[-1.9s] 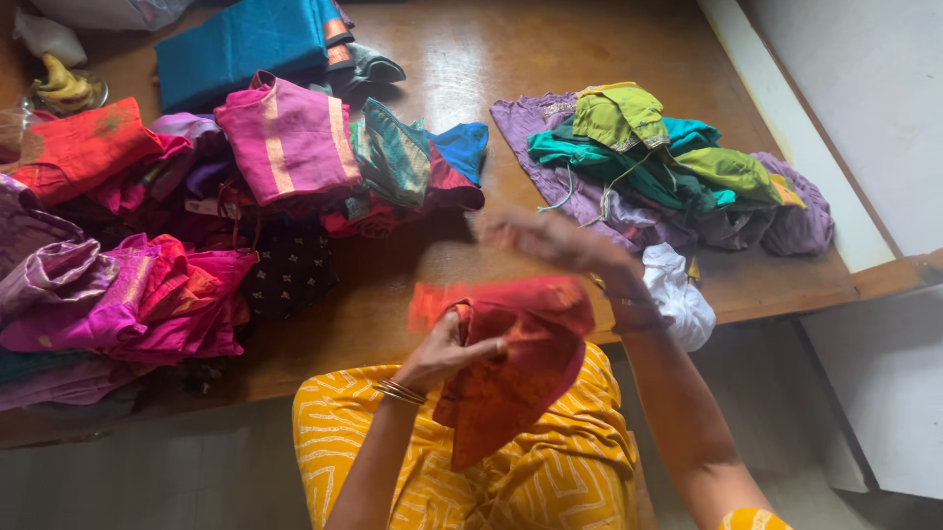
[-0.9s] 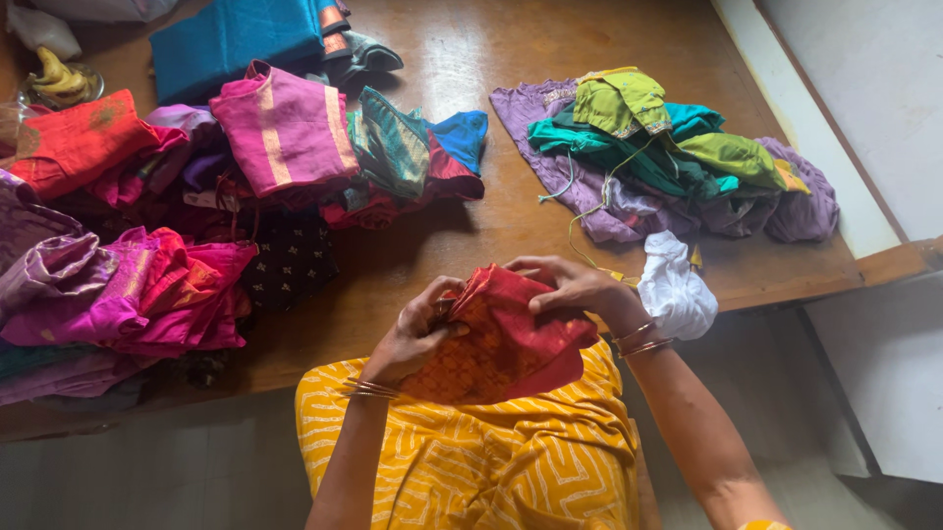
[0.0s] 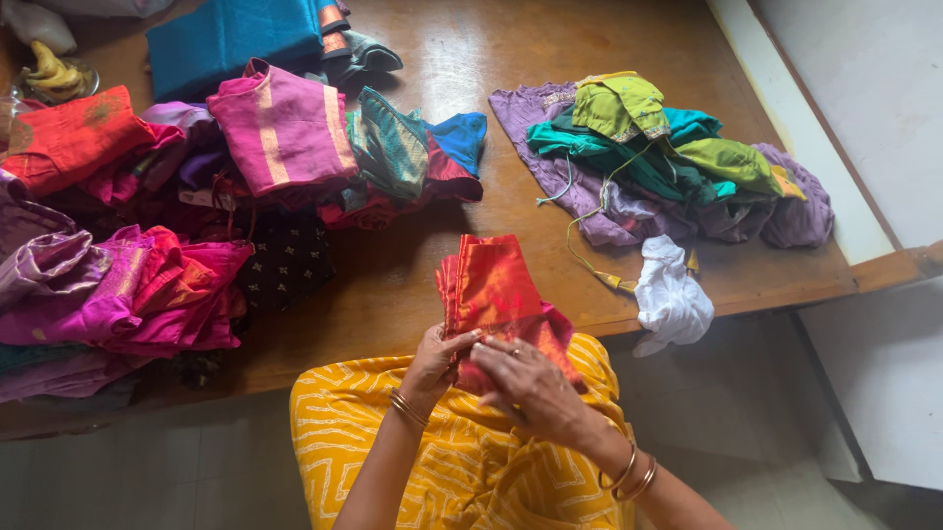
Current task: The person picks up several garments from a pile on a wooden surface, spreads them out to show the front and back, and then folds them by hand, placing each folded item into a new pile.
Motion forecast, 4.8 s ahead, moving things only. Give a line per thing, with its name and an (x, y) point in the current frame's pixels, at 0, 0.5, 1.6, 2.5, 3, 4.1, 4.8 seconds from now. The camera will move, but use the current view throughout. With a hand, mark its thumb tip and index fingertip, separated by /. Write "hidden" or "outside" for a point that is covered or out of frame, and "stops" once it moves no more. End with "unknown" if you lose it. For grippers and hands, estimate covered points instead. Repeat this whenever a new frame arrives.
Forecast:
red-orange patterned blouse: (498, 306) (485, 315) (487, 331) (491, 389) (437, 363) (254, 97) (246, 139)
left hand: (476, 330)/(481, 322) (450, 341)/(459, 314) (463, 353)/(445, 271) (461, 390)/(465, 367) (395, 362)/(400, 342) (263, 122)/(188, 112) (323, 167)/(284, 121)
right hand: (482, 404)/(480, 360) (529, 294)/(523, 266) (525, 301)/(533, 266) (501, 385)/(482, 343) (480, 364)/(474, 336) (510, 347)/(507, 332) (610, 296)/(635, 274)

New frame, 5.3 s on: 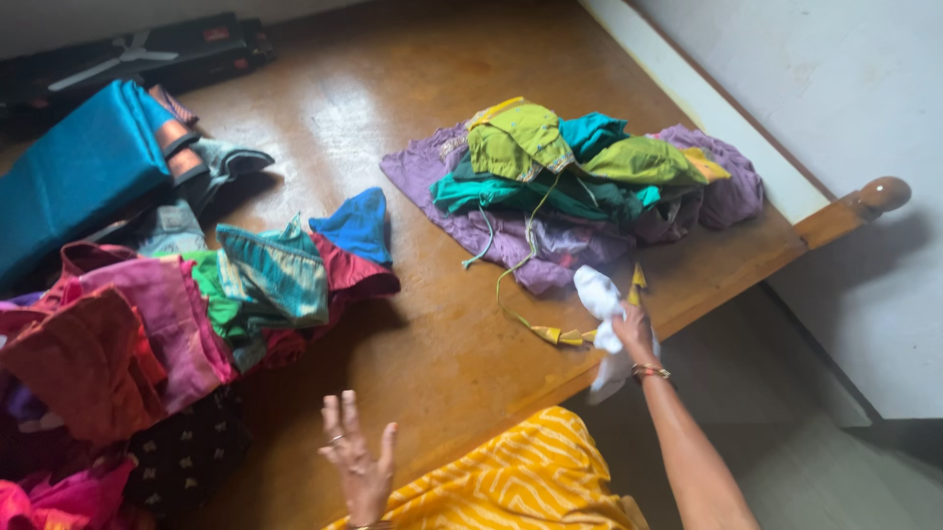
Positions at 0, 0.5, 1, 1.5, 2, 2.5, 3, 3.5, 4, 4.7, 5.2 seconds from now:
white camisole: (609, 324) (488, 350) (423, 379) (397, 429) (391, 419) (376, 438) (406, 459) (431, 463) outside (347, 510) (420, 428)
left hand: (391, 426)/(348, 392) (479, 394)/(422, 341) (394, 366)/(402, 369) (344, 391)/(363, 385) (316, 415)/(342, 395) (456, 434)/(407, 394) (404, 418)/(395, 395) (298, 473)/(304, 450) outside (373, 387)/(326, 317) (358, 372)/(335, 365)
right hand: (614, 309)/(613, 301) (530, 314)/(514, 303) (507, 324)/(499, 287) (510, 352)/(504, 360) (449, 443)/(461, 377) (440, 406)/(429, 400) (446, 402)/(449, 379) (519, 336)/(526, 282) (592, 352)/(584, 341) (391, 414)/(391, 352) (457, 311)/(441, 287)

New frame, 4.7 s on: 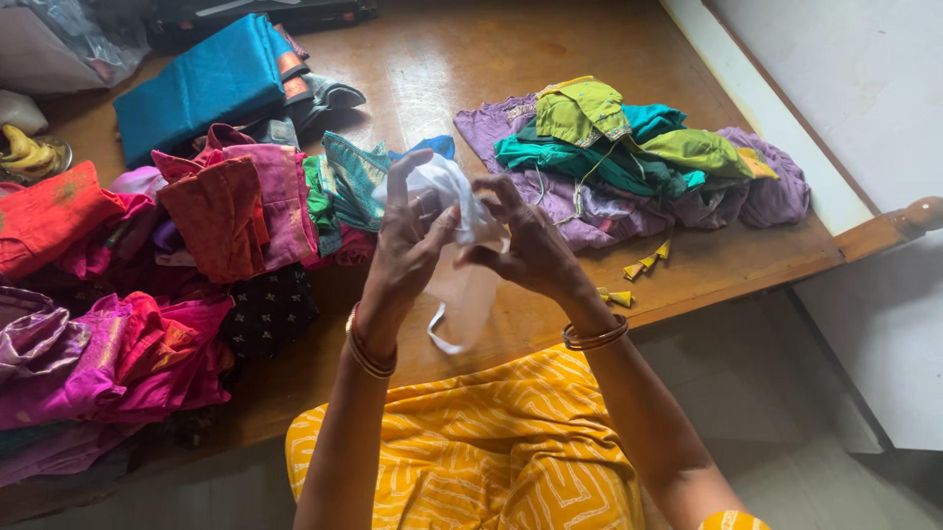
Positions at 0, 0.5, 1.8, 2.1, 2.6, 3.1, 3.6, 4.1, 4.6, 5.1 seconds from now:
white camisole: (454, 228) (477, 267) (469, 321) (463, 302) (464, 312) (460, 311) (426, 317) (74, 303) (90, 310) (105, 320)
left hand: (458, 211)/(435, 155) (427, 244)/(409, 237) (420, 316)/(421, 315) (435, 304)/(399, 287) (450, 314)/(445, 316) (437, 315)/(433, 300) (413, 343)/(403, 316) (98, 345)/(35, 354) (97, 329)/(3, 348) (160, 323)/(118, 339)
right hand: (466, 235)/(474, 190) (512, 209)/(504, 187) (519, 317)/(511, 314) (498, 292)/(516, 277) (488, 305)/(487, 304) (499, 293)/(492, 289) (470, 320)/(492, 273) (505, 338)/(514, 314) (554, 306)/(559, 290) (571, 228)/(589, 210)

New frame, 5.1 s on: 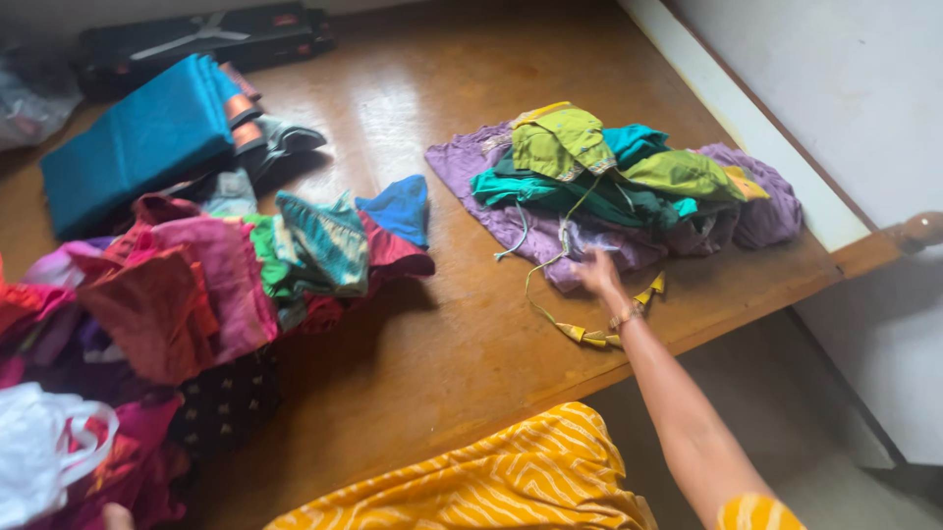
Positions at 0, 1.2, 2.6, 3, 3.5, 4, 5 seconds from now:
lime green blouse with yellow tassels: (575, 149) (546, 271) (434, 393) (476, 403) (493, 493) (431, 471) (418, 525)
left hand: (99, 420)/(48, 444) (430, 408)/(412, 398) (277, 492)/(220, 487) (341, 470)/(326, 397) (434, 399)/(439, 383) (383, 372)/(377, 380) (395, 395)/(404, 403)
right hand: (565, 262)/(583, 240) (513, 374)/(506, 354) (583, 331)/(572, 311) (540, 286)/(531, 277) (470, 371)/(458, 361) (492, 434)/(473, 408) (471, 432)/(461, 380)

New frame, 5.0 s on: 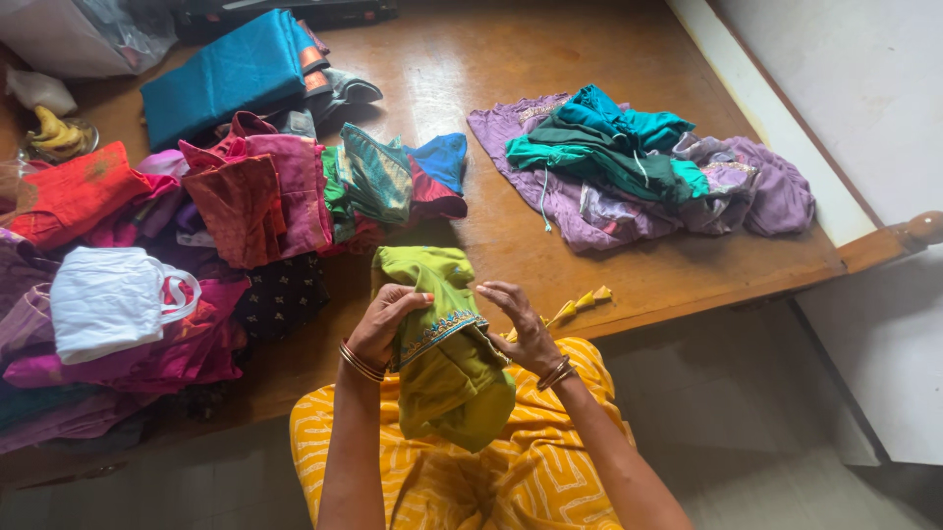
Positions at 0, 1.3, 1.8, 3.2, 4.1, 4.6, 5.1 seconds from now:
lime green blouse with yellow tassels: (445, 346) (492, 286) (491, 325) (464, 298) (441, 292) (464, 317) (457, 299)
left hand: (426, 296)/(432, 304) (370, 288)/(361, 272) (403, 284)/(396, 273) (457, 275)/(458, 262) (402, 250)/(400, 236) (458, 261)/(451, 248) (443, 262)/(446, 246)
right hand: (485, 338)/(481, 289) (559, 272)/(574, 240) (553, 237)/(569, 231) (483, 282)/(479, 269) (516, 338)/(508, 326) (493, 340)/(488, 304) (512, 327)/(507, 312)

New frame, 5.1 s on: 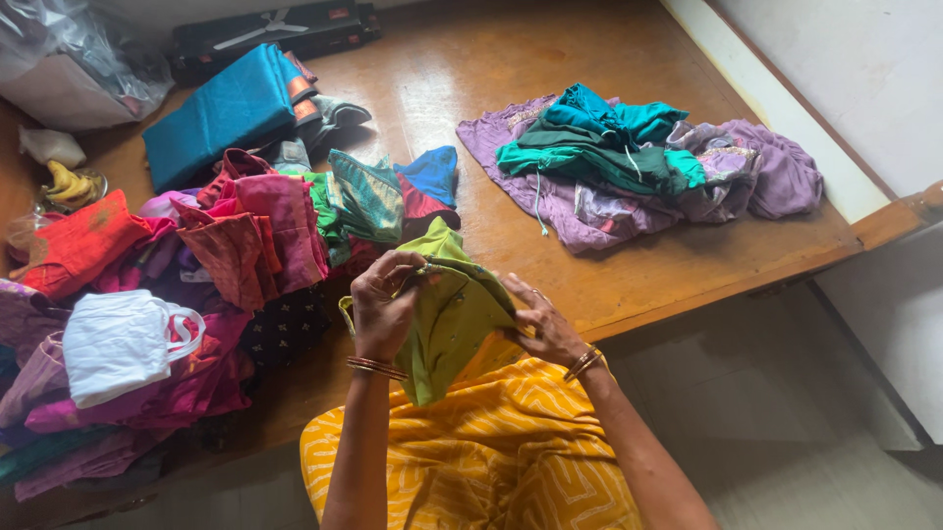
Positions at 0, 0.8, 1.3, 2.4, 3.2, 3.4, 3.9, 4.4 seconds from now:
lime green blouse with yellow tassels: (445, 312) (446, 314) (466, 273) (485, 251) (478, 361) (480, 361) (481, 366) (486, 309)
left hand: (426, 278)/(426, 262) (370, 273)/(361, 265) (377, 259)/(351, 253) (525, 299)/(438, 260) (467, 339)/(473, 306) (465, 335)/(471, 313) (462, 367)/(445, 300) (442, 316)/(442, 322)
right hand: (505, 336)/(499, 321) (554, 308)/(545, 297) (511, 200)/(508, 175) (497, 179)/(497, 141) (489, 340)/(453, 283) (489, 341)/(471, 300) (495, 320)/(485, 277) (520, 288)/(497, 269)

